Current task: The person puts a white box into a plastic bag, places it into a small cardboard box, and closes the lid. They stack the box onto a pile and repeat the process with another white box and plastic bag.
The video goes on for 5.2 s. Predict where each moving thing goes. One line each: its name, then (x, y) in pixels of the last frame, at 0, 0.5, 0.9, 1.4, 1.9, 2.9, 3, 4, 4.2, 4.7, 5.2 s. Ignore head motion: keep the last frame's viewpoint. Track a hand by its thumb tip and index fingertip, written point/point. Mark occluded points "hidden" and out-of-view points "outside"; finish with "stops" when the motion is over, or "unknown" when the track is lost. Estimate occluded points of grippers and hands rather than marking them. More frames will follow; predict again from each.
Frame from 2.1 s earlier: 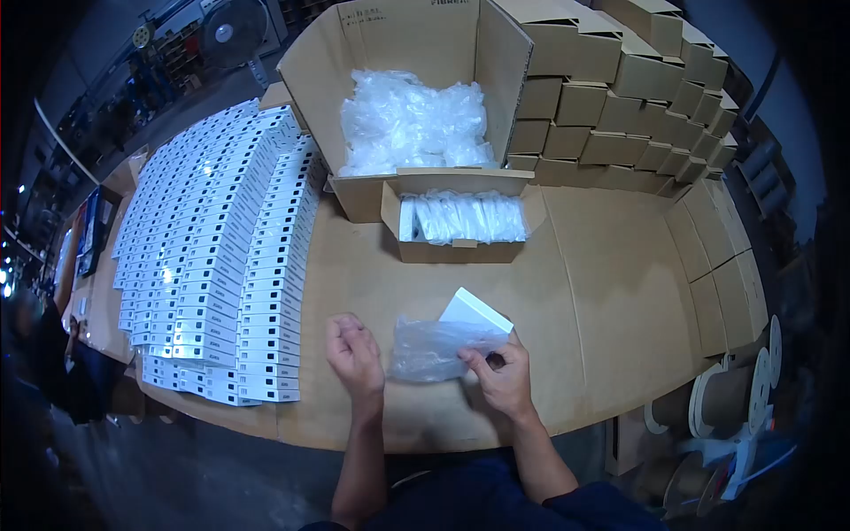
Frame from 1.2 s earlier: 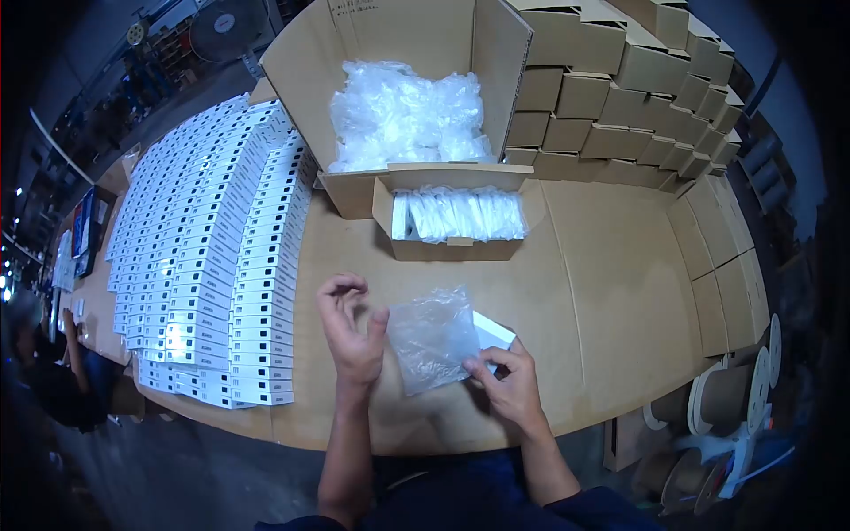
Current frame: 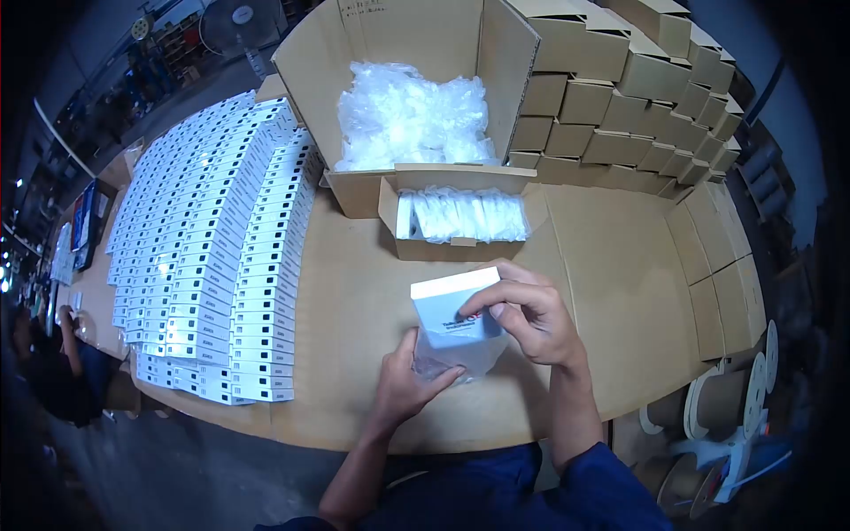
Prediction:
white box: (458, 308) (462, 303) (460, 302) (433, 319) (443, 335) (434, 337) (434, 340) (412, 331) (416, 246) (406, 207) (404, 203)
clear plastic bag: (458, 352) (452, 346) (444, 342) (434, 344) (443, 328) (431, 333) (431, 333) (404, 332) (409, 244) (403, 198) (406, 195)
left hand: (461, 368)/(439, 334) (455, 368)/(434, 328) (447, 360)/(426, 328) (400, 333)/(416, 316) (395, 332)/(408, 305) (397, 324)/(416, 325) (395, 323)/(416, 325) (409, 343)/(416, 318) (376, 279)/(335, 230) (371, 248)/(369, 217) (376, 259)/(382, 211)
right hand: (497, 313)/(472, 311) (496, 297)/(491, 280) (487, 296)/(489, 277) (484, 296)/(485, 279) (488, 322)/(484, 315) (453, 362)/(443, 344) (449, 361)/(441, 343) (448, 346)/(444, 332) (451, 270)/(456, 258) (414, 228)/(420, 208) (400, 228)/(414, 208)

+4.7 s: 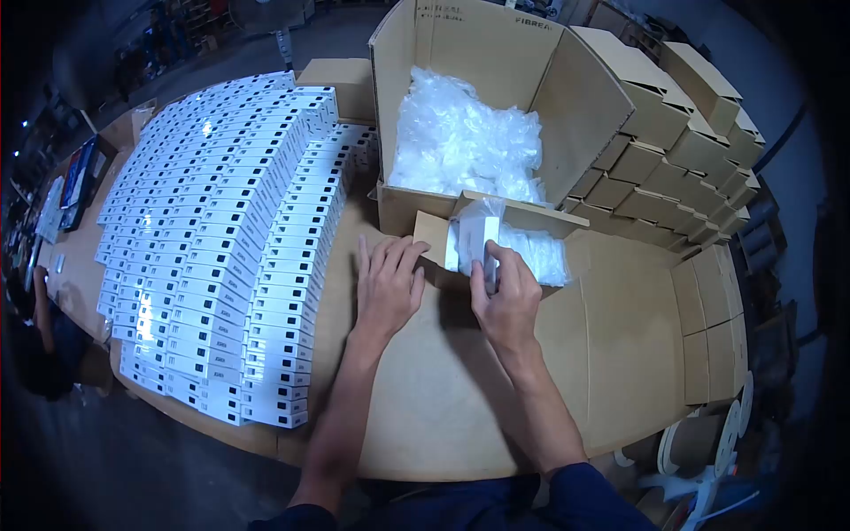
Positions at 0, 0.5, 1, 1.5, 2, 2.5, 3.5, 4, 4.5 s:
white box: (482, 247) (468, 237) (474, 249) (471, 262) (471, 342) (476, 347) hidden hidden hidden
clear plastic bag: (481, 236) (471, 228) (477, 245) (474, 258) (474, 338) (480, 343) hidden hidden hidden
small cardboard box: (505, 252) (505, 252) (505, 252) (508, 265) (510, 336) (515, 341) (509, 342) (515, 347) (516, 348)
left hand: (417, 274)/(423, 242) (418, 286)/(438, 239) (437, 284)/(403, 222) (440, 268)/(427, 261) (474, 272)/(463, 267) (478, 401)/(462, 295) (504, 371)/(477, 287) (505, 357)/(473, 320) (483, 372)/(476, 354)
right hand: (477, 266)/(489, 247) (454, 259)/(471, 241) (496, 299)/(521, 273) (579, 269)/(570, 272) (582, 342)/(567, 346) (538, 377)/(568, 319) (525, 376)/(560, 311) (517, 358)/(581, 322) (524, 396)/(536, 380)

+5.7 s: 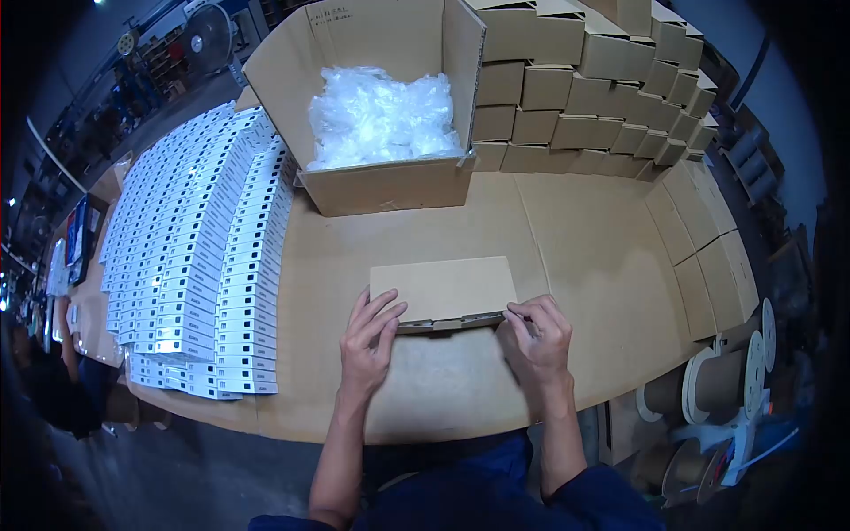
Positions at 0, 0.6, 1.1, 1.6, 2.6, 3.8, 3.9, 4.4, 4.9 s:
small cardboard box: (442, 292) (440, 291) (439, 291) (440, 291) (502, 259) (660, 224) stops
small cardboard box: (624, 15) (624, 15) (624, 15) (624, 15) (624, 15) (624, 15) (624, 15) (624, 15) outside
left hand: (394, 320)/(403, 307) (427, 326)/(434, 307) (431, 332)/(426, 325) (433, 328)/(427, 332) (448, 279)/(432, 244) (632, 201)/(635, 189) (626, 202)/(627, 180) (673, 89)/(662, 87) outside
right hand: (509, 314)/(514, 309) (458, 331)/(461, 315) (458, 327)/(465, 323) (461, 323)/(469, 329) (532, 292)/(559, 264) (660, 269)/(671, 266) (661, 271)/(666, 273) (662, 165)/(667, 169) (612, 4)/outside

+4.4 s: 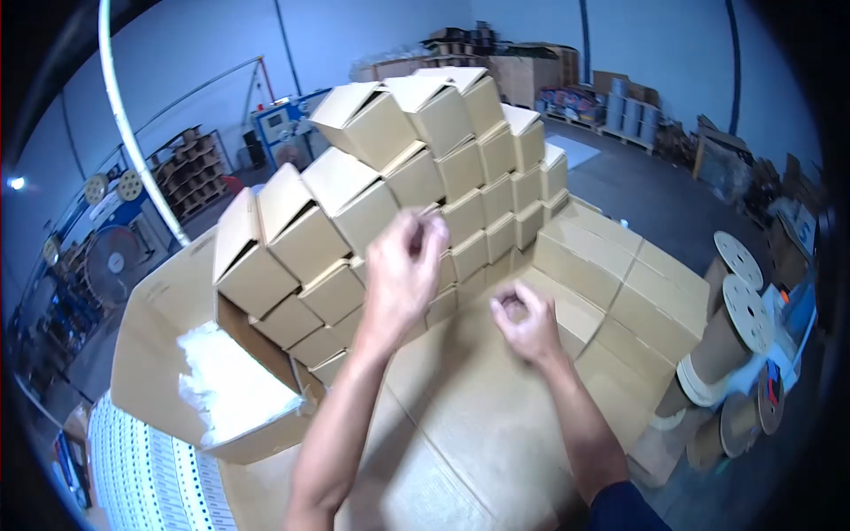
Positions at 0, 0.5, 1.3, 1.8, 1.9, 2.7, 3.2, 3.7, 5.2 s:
small cardboard box: (363, 123) (341, 119) (305, 336) (350, 525) (344, 529) (300, 478) (292, 464) (297, 453) (300, 455)
left hand: (440, 225)/(434, 223) (296, 99)/(308, 132) (228, 381)/(269, 298) outside/(289, 504) outside/(292, 514) (255, 465)/(252, 463) (277, 475)/(248, 461) (244, 470)/(247, 461) outside
right hand: (492, 301)/(502, 299) (349, 143)/(373, 70) (448, 331)/(517, 166) outside/(400, 468) outside/(393, 474) (332, 470)/(327, 440) (325, 457)/(326, 423) (364, 417)/(369, 409) outside

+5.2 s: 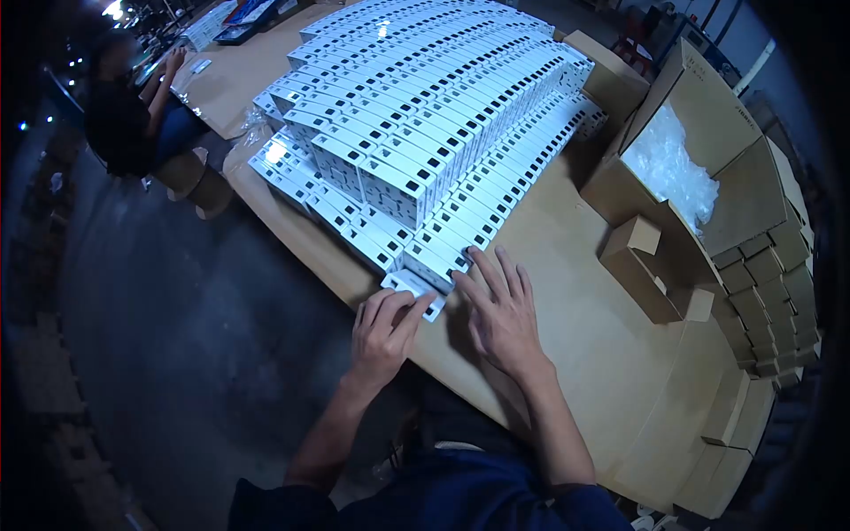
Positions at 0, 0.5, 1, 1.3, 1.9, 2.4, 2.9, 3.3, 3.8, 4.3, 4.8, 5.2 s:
white box: (413, 295) (491, 342) (697, 248) (730, 189) (734, 198) (688, 319) (642, 374) (648, 374) (637, 375) (635, 379) (684, 378) (670, 365)
clear plastic bag: hidden hidden hidden hidden (730, 198) (665, 358) (629, 371) (623, 363) (628, 379) (618, 353) (621, 365) (616, 378)
left hand: (414, 316)/(428, 296) (470, 371)/(489, 365) (684, 201)/(693, 190) (655, 130)/(658, 131) (741, 178)/(736, 171) (661, 320)/(661, 286) (629, 358)/(621, 353) (632, 363)/(645, 346) (631, 376)/(636, 369) (634, 347)/(612, 289) (612, 384)/(615, 356) (612, 390)/(614, 362)
right hand: (480, 312)/(458, 276) (544, 359)/(547, 308) (710, 256)/(703, 242) (734, 185)/(727, 176) (741, 197)/(731, 194) (692, 338)/(685, 344) (633, 392)/(630, 379) (636, 382)/(637, 381) (625, 385)/(629, 382) (621, 388)/(621, 386) (684, 391)/(694, 381) (676, 378)/(682, 373)

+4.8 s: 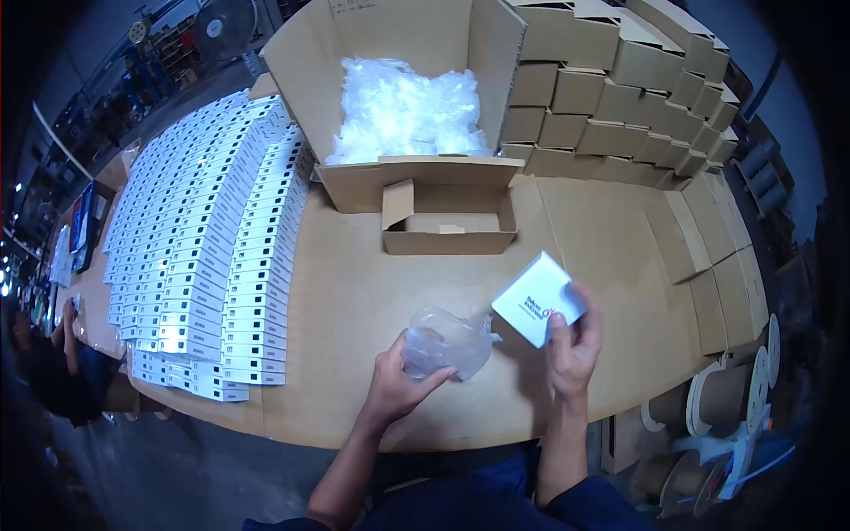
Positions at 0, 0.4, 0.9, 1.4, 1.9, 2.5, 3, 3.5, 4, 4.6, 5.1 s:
white box: (539, 300) (483, 316) (448, 324) (440, 327) (440, 326) (436, 339) (435, 351) (450, 338) (440, 334) (445, 343) (436, 327)
clear plastic bag: (449, 344) (454, 359) (439, 347) (438, 371) (435, 355) (441, 341) (436, 344) (447, 336) (435, 327) (443, 343) (428, 327)
left hand: (452, 367)/(435, 340) (459, 372)/(439, 346) (448, 368)/(432, 329) (414, 344)/(428, 331) (398, 332)/(416, 314) (390, 329)/(402, 289) (385, 317)/(409, 309) (429, 335)/(439, 317) (403, 314)/(425, 319) (437, 352)/(438, 327) (432, 341)/(433, 310)
right hand: (545, 318)/(552, 296) (500, 326)/(494, 321) (488, 323)/(459, 318) (470, 319)/(449, 305) (469, 333)/(471, 327) (481, 343)/(480, 342) (467, 366)/(473, 310) (456, 346)/(454, 334) (454, 356)/(449, 334) (456, 358)/(453, 333) (465, 347)/(463, 337)

